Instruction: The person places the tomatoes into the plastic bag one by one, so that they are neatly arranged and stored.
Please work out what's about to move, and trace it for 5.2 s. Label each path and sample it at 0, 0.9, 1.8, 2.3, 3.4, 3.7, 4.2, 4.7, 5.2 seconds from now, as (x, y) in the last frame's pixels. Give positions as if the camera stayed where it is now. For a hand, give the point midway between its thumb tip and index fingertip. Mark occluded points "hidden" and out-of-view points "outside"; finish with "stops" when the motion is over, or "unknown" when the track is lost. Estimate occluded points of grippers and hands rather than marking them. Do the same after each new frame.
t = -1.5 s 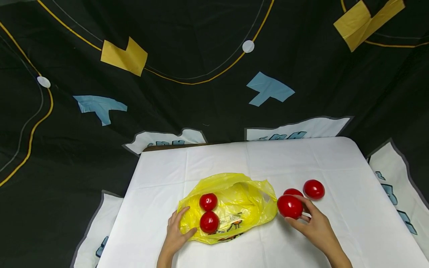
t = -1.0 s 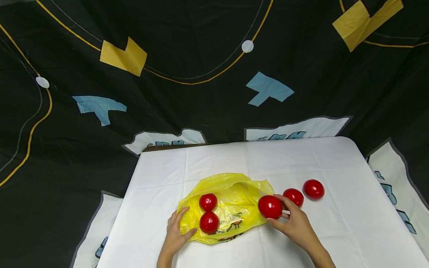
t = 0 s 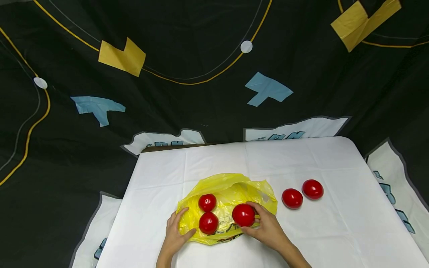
red tomato: (243, 215) (232, 219) (228, 222) stops
right hand: (238, 214) (227, 218) (222, 221) (222, 223) (230, 218) (231, 218) (242, 217) (260, 214) (278, 207)

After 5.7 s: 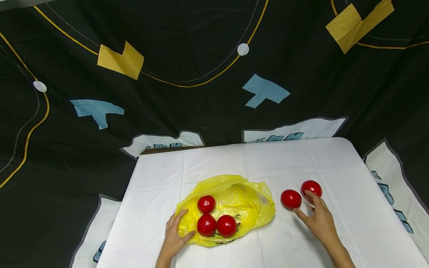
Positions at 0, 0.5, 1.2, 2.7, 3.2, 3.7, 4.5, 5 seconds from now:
red tomato: (291, 199) (291, 199) (291, 199) (292, 199) (293, 200) (292, 197) (279, 196) (269, 198)
right hand: (294, 200) (294, 201) (289, 201) (288, 199) (290, 200) (288, 197) (274, 196) (264, 199)

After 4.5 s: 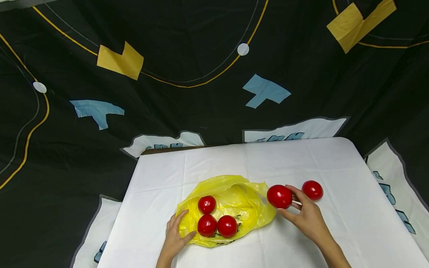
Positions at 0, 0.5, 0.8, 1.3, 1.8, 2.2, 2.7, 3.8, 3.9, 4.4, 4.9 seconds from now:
red tomato: (280, 197) (270, 199) (260, 201) (242, 205) (238, 207) (233, 206) (229, 204) (225, 205) stops
right hand: (275, 197) (265, 199) (255, 201) (239, 205) (234, 207) (229, 205) (225, 203) stops

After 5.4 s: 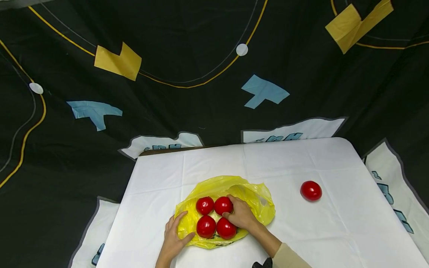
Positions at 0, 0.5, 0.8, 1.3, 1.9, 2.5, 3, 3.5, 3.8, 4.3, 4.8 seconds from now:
right hand: (220, 203) (220, 203) (220, 203) (222, 202) (224, 198) (233, 192) (251, 189) (277, 188) (292, 190) (306, 192) (309, 192)

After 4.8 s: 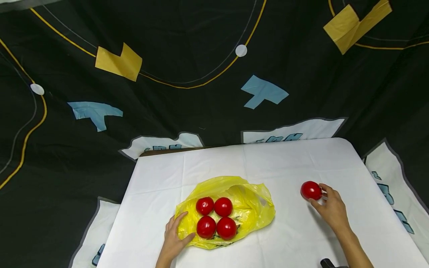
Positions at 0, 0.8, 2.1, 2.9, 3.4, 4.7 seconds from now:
red tomato: (311, 191) (311, 191) (312, 192) (306, 191) (294, 193) (255, 207)
right hand: (309, 192) (307, 191) (307, 192) (300, 190) (288, 192) (249, 206)

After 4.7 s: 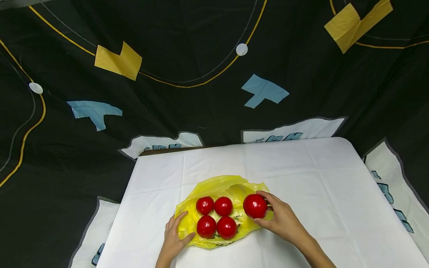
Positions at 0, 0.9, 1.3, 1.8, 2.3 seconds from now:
red tomato: (255, 206) (243, 211) (243, 211) (242, 213) (242, 215)
right hand: (249, 205) (237, 209) stops

